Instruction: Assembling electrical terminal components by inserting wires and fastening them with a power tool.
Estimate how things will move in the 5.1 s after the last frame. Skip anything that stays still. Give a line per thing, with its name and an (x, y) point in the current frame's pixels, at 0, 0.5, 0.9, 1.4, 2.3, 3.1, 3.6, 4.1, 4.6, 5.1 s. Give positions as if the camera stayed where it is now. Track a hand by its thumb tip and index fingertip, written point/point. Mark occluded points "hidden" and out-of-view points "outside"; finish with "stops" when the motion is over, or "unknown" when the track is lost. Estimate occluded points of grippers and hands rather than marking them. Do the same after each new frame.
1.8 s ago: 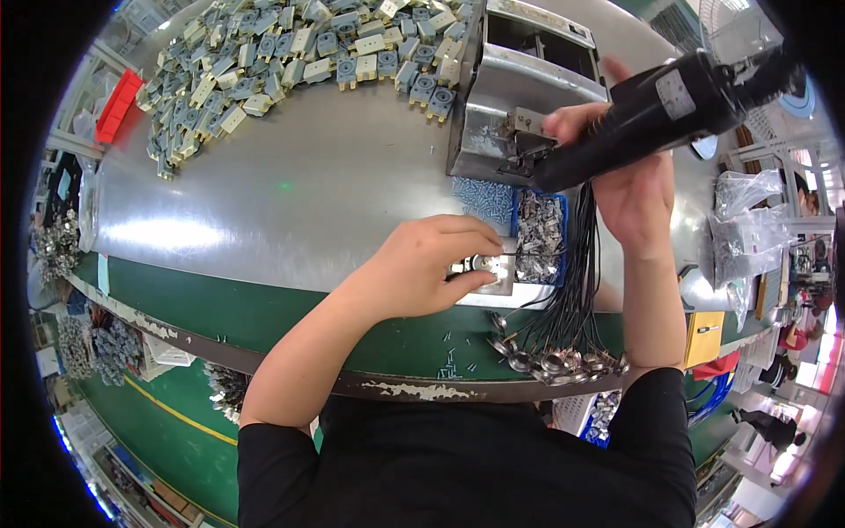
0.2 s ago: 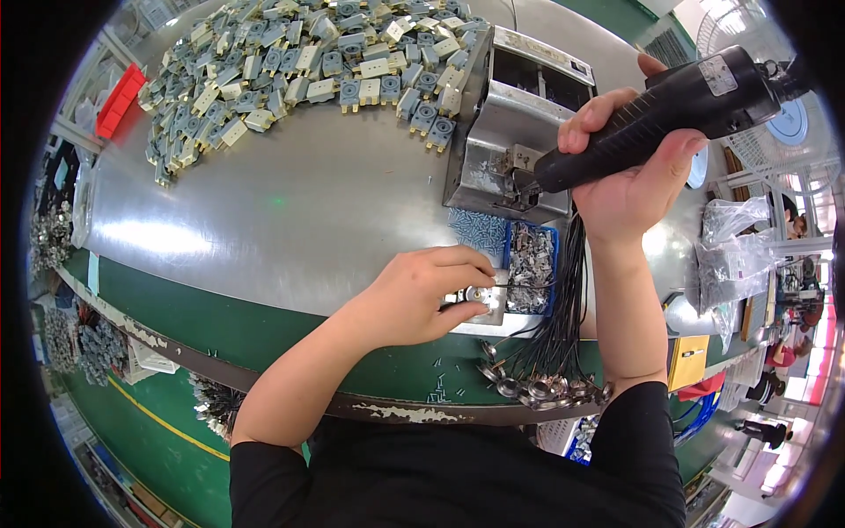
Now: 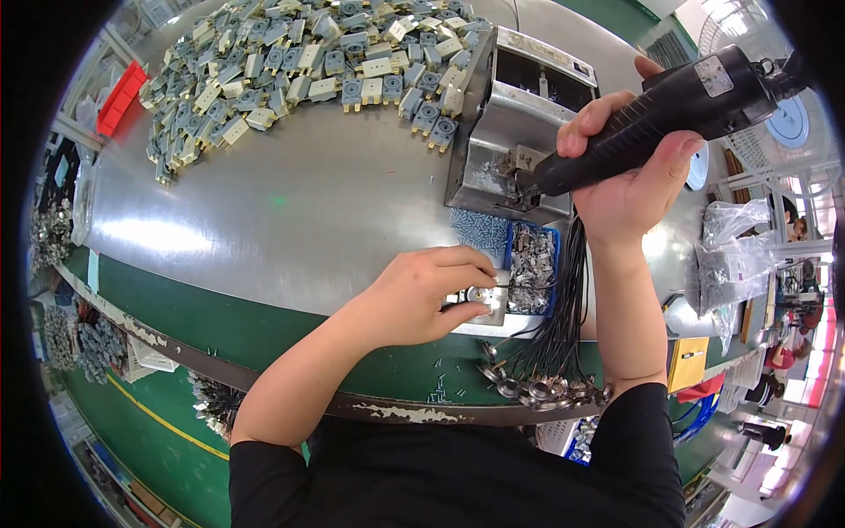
black electric screwdriver: (657, 116) (659, 123) (662, 152) (642, 219) (630, 219) (625, 253) (623, 291) (660, 267) (640, 182) (627, 195)
right hand: (710, 148)/(631, 58) (705, 160)/(623, 76) (715, 194)/(623, 82) (716, 292)/(616, 109) (698, 297)/(585, 116) (694, 325)/(590, 147) (663, 384)/(590, 241) (725, 348)/(658, 146) (669, 229)/(606, 116) (653, 246)/(598, 125)

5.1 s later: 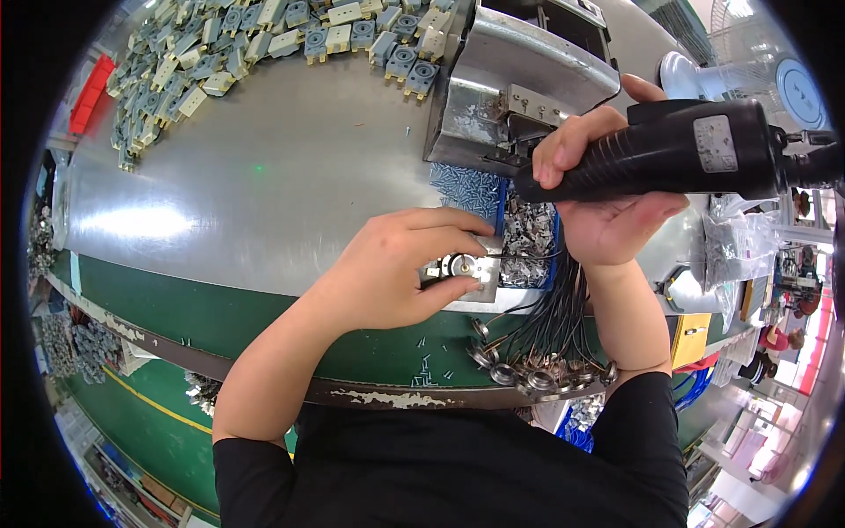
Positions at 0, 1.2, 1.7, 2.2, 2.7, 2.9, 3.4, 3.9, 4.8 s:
black electric screwdriver: (654, 152) (685, 215) (640, 206) (624, 212) (618, 251) (617, 253) (656, 125) (668, 132) (668, 132)
thermostat assembly with metal cap and wire: (457, 267) (434, 274) (433, 277) (433, 274) (430, 276) (429, 276) (438, 281) (463, 309) (483, 297)
left hand: (463, 283)/(476, 252) (470, 276)/(462, 261) (474, 287)/(468, 255) (474, 289)/(471, 252) (472, 289)/(473, 253) (473, 287)/(474, 250) (465, 288)/(476, 246) (466, 298)/(472, 276) (466, 289)/(474, 253)
right hand: (694, 221)/(614, 64) (786, 350)/(642, 26) (749, 349)/(556, 38) (703, 378)/(517, 52) (654, 423)/(502, 181) (639, 426)/(496, 195) (737, 222)/(578, 20) (531, 253)/(543, 189) (487, 293)/(501, 257)

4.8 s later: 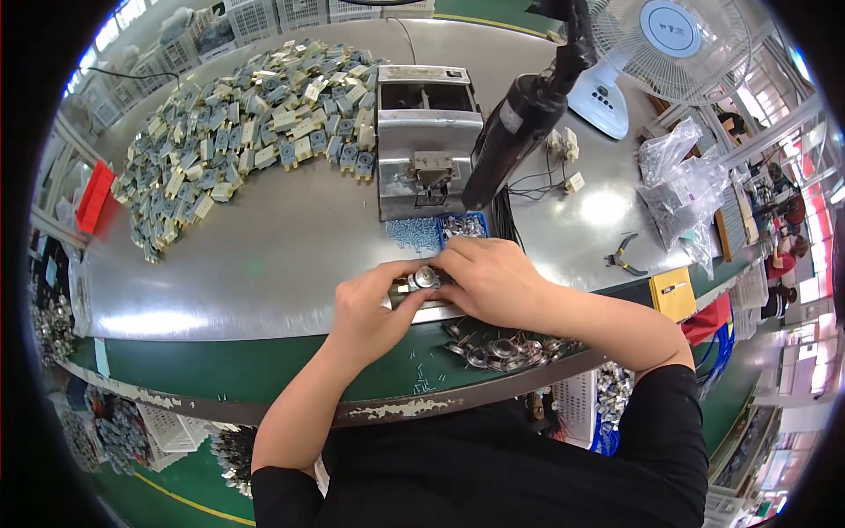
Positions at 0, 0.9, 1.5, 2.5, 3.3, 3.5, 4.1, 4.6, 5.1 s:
thermostat assembly with metal cap and wire: (420, 280) (561, 116) (560, 140) stops
round metal capsule with black wire: hidden hidden (550, 309) (495, 353) (520, 349) (508, 352) (545, 324) (498, 284) (405, 258)
left hand: (426, 296)/(421, 268) (423, 317)/(416, 296) (447, 335)/(439, 323) (500, 379)/(504, 344) (521, 379)/(528, 338) (516, 371)/(495, 347) (486, 369)/(497, 348) (484, 376)/(477, 320) (406, 258)/(407, 244)
right hand: (440, 294)/(441, 266) (550, 111)/(561, 105) (548, 212)/(543, 216) (524, 295)/(523, 281) (516, 288)/(516, 278) (516, 289)/(518, 278) (556, 256)/(549, 225) (521, 264)/(536, 241) (446, 253)/(443, 239)

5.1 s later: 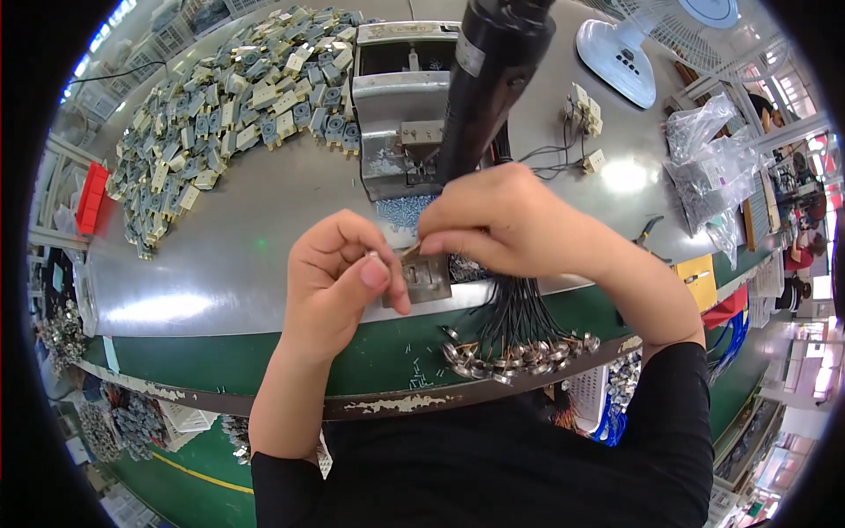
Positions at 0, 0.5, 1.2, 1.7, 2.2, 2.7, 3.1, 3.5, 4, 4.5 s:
round metal capsule with black wire: (385, 261) (382, 296) (408, 280) (404, 314) (402, 283) (375, 236) (383, 254) (404, 267) (402, 258) (397, 253)
left hand: (383, 267)/(385, 246) (393, 311)/(374, 299) (405, 284)/(428, 255) (406, 336)/(415, 298) (430, 301)/(386, 285) (368, 241)/(368, 234) (397, 265)/(417, 267) (406, 271)/(419, 266) (408, 261)/(427, 257) (391, 250)/(407, 287)
right hand: (438, 250)/(434, 234) (437, 281)/(419, 270) (454, 266)/(443, 253) (435, 308)/(436, 289) (421, 271)/(430, 266) (423, 272)/(384, 228) (431, 253)/(400, 236) (450, 284)/(414, 256) (440, 252)/(402, 239) (428, 250)/(402, 236)

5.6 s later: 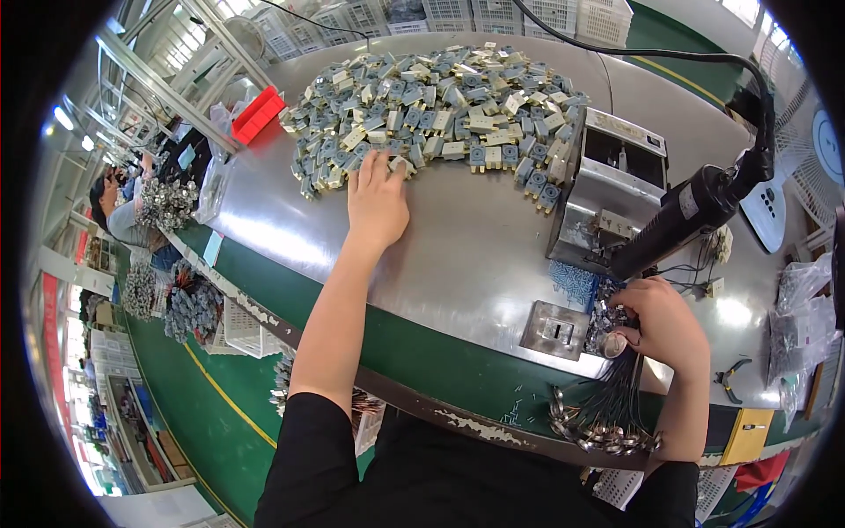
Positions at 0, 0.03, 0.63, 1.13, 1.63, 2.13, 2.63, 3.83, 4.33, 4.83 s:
round metal capsule with black wire: (613, 345) (616, 346) (640, 346) (657, 342) (642, 344) (637, 348) (643, 344) (654, 344) (643, 348) (632, 358)
gray and cream terminal block: (400, 166) (402, 167) (455, 255) (520, 302) (516, 269) (565, 332) (557, 329) stops
left hand: (398, 189)/(397, 162) (397, 191)/(397, 164) (436, 244)/(456, 234) (527, 327)/(534, 281) (532, 241)/(527, 272) (573, 356)/(555, 321) (557, 346)/(556, 320) (535, 386)/(530, 369) (541, 411)/(576, 389) (501, 184)/(507, 161)
right hand: (622, 334)/(619, 306) (622, 335)/(620, 307) (625, 329)/(631, 320) (634, 318)/(641, 307) (631, 320)/(640, 309) (630, 322)/(640, 311) (628, 322)/(638, 311) (632, 320)/(641, 310) (628, 316)/(635, 308) (626, 323)/(633, 314)

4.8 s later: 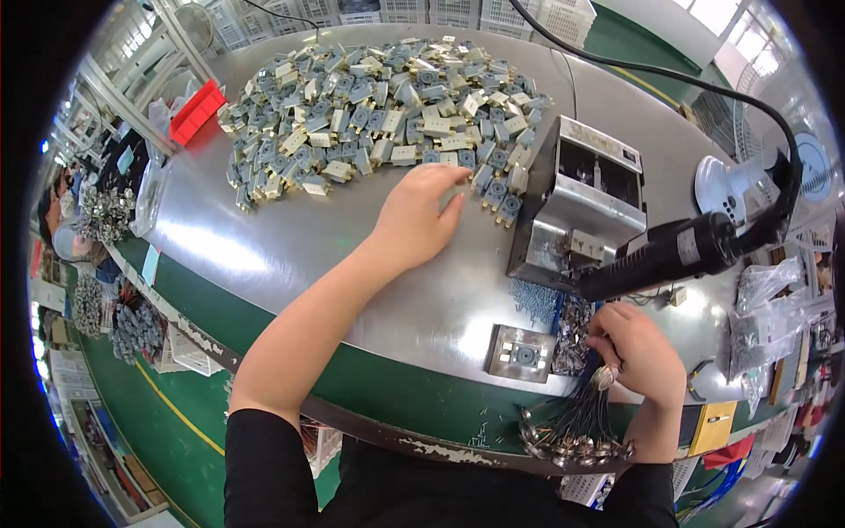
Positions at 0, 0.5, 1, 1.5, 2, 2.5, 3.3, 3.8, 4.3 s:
round metal capsule with black wire: (603, 378) (608, 384) (607, 385) (598, 385) (601, 387) (600, 384) (608, 354) stops
gray and cream terminal block: (483, 178) (480, 178) (477, 177) (476, 206) stops
left hand: (460, 196)/(467, 169) (478, 175)/(489, 171) (452, 179)/(458, 173) (463, 180)/(472, 169) (469, 179)/(469, 182) (464, 191)/(482, 185) (455, 258)/(475, 277) (475, 319)/(510, 303) (489, 345)/(510, 356)

